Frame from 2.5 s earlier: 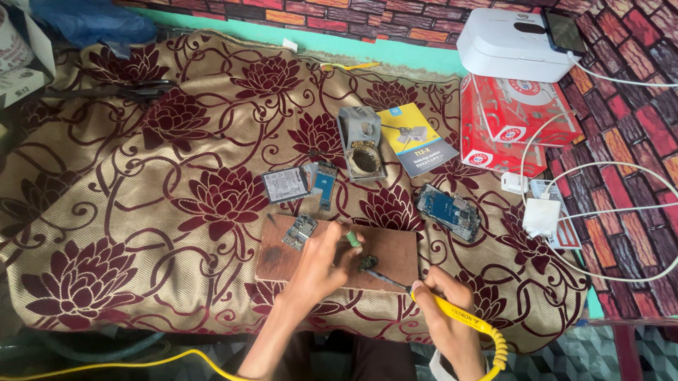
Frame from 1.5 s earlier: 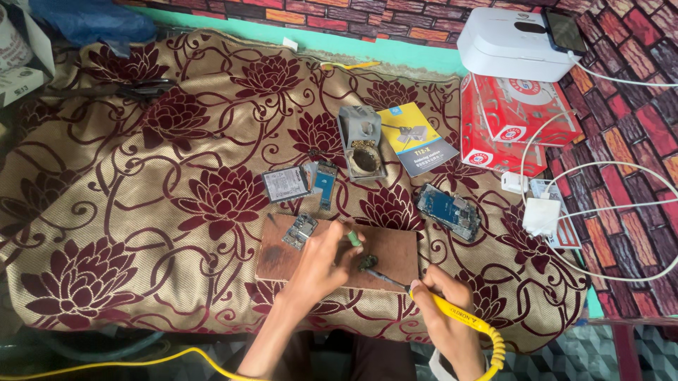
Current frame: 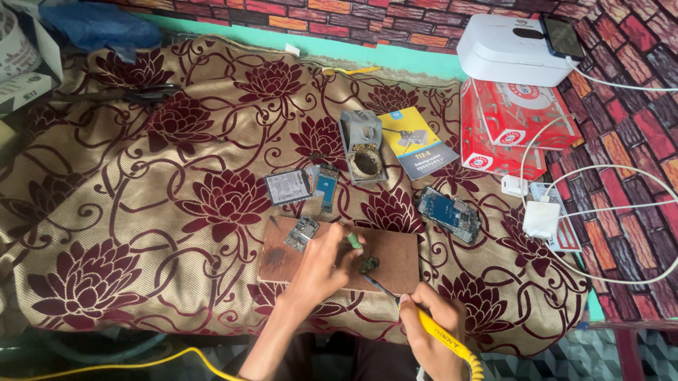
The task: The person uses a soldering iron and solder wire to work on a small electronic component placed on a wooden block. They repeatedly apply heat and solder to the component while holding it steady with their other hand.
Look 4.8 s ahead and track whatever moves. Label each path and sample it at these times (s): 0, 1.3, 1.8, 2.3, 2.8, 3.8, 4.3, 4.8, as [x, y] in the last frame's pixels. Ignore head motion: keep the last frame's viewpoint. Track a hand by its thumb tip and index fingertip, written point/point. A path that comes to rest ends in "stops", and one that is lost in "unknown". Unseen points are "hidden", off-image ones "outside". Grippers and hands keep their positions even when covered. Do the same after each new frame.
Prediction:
yellow soldering iron: [424, 319] [423, 322] [432, 328] [439, 332] [439, 326] [434, 315] [435, 308] [437, 306]
left hand: [356, 252]/[349, 236] [358, 254]/[356, 238] [350, 255]/[349, 238] [357, 258]/[353, 242] [353, 259]/[354, 242] [354, 261]/[356, 245] stops
right hand: [403, 300]/[408, 310] [400, 303]/[409, 314] [413, 312]/[420, 320] [423, 308]/[435, 326] [422, 304]/[435, 324] [414, 301]/[420, 309] [415, 293]/[427, 306] [418, 290]/[432, 305]

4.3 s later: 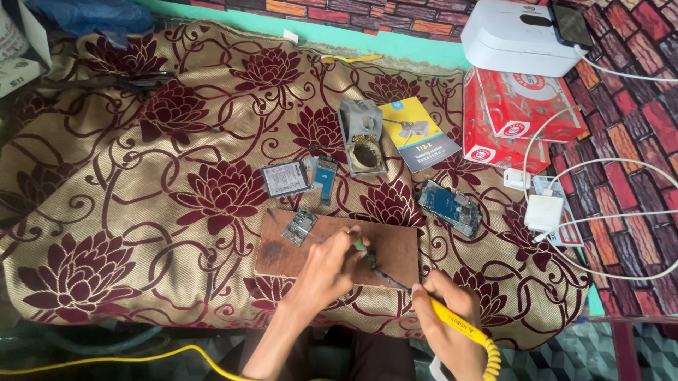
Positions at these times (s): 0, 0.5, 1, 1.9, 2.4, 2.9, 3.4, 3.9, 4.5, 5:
yellow soldering iron: [435, 305] [438, 303] [440, 303] [441, 304] [443, 304] [477, 315] [420, 180] [413, 189] [412, 194] [402, 177]
right hand: [415, 290]/[427, 303] [418, 287]/[433, 302] [420, 287]/[434, 303] [421, 289]/[435, 304] [423, 289]/[438, 305] [462, 288]/[462, 303] [407, 164]/[412, 176] [399, 173]/[404, 187] [396, 179]/[402, 192] [388, 160]/[396, 173]

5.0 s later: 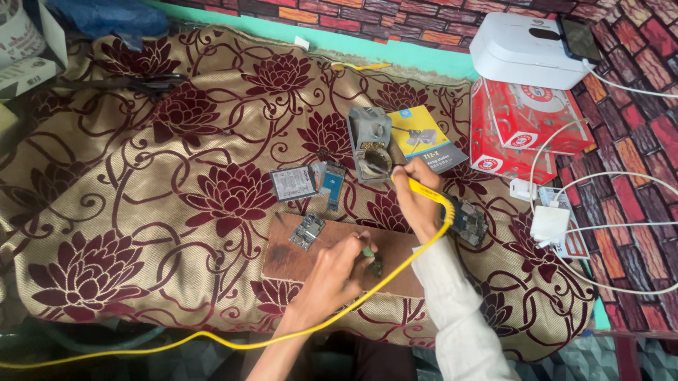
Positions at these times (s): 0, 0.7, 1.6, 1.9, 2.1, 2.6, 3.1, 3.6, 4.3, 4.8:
yellow soldering iron: [412, 184] [414, 171] [415, 155] [424, 170] [414, 170] [415, 170] [425, 175] [483, 324] [456, 336] [451, 337]
right hand: [398, 166]/[406, 180] [398, 155]/[408, 167] [401, 141]/[409, 152] [411, 156]/[416, 165] [400, 159]/[409, 168] [402, 155]/[411, 167] [413, 159]/[415, 165] [464, 301]/[467, 321] [441, 315]/[450, 336] [433, 316]/[443, 334]

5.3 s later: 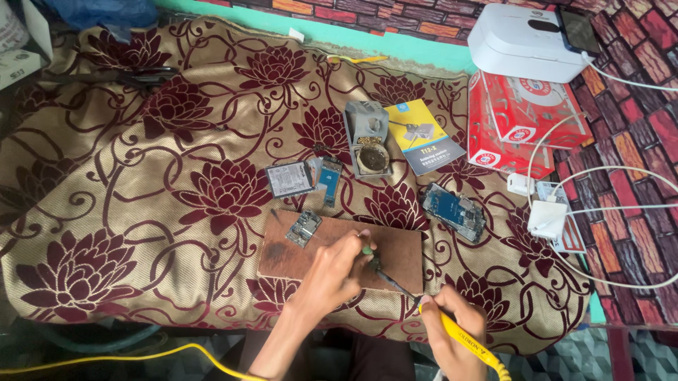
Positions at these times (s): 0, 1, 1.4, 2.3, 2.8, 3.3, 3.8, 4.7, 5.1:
yellow soldering iron: [443, 320] [441, 329] [435, 323] [432, 351] [440, 348] [439, 344] [436, 337] [443, 355] [435, 349]
right hand: [424, 301]/[439, 319] [422, 319]/[424, 316] [415, 312]/[418, 311] [425, 324]/[425, 333] [431, 326]/[438, 343] [422, 332]/[420, 326] [423, 316]/[431, 333] [436, 335]/[439, 345] [428, 326]/[432, 348]

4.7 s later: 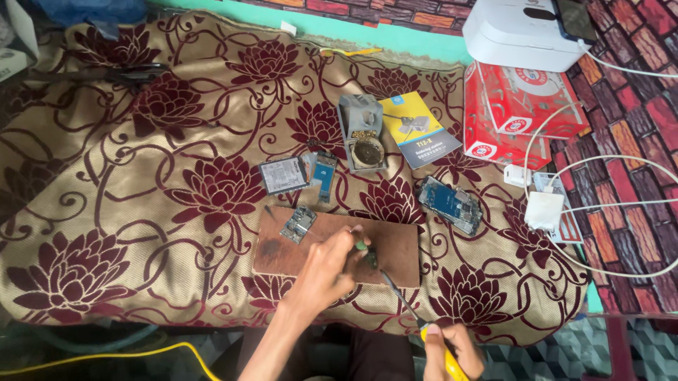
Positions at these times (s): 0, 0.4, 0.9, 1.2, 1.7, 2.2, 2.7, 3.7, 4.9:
yellow soldering iron: [441, 348] [432, 342] [432, 337] [433, 335] [452, 332] [452, 334] [449, 328] [451, 331] [452, 319]
green-handled screwdriver: [360, 246] [359, 247] [358, 246] [356, 245] [345, 246] stops
left hand: [352, 257]/[356, 242] [352, 255]/[353, 244] [351, 257]/[355, 242] [352, 254]/[351, 238] [350, 257]/[339, 241] [349, 259]/[333, 246] stops
right hand: [434, 328]/[437, 339] [425, 320]/[430, 341] [423, 316]/[428, 337] [423, 323]/[420, 328] [434, 320]/[439, 318] [438, 311]/[445, 327] [434, 307]/[445, 328] [438, 309]/[445, 327] [435, 299]/[448, 320]

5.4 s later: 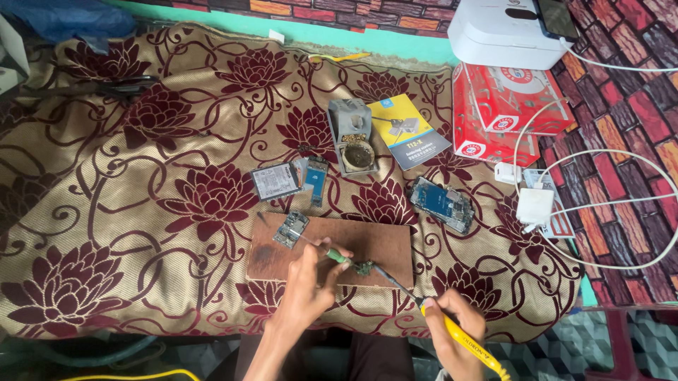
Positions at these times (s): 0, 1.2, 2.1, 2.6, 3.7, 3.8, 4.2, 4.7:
yellow soldering iron: [446, 322] [444, 327] [442, 329] [440, 329] [437, 325] [437, 321] [435, 314] [436, 311]
right hand: [429, 302]/[441, 321] [426, 312]/[432, 322] [422, 320]/[426, 315] [422, 318]/[419, 320] [418, 316]/[422, 319] [418, 305]/[432, 321] [416, 297]/[430, 310] [415, 296]/[430, 309]

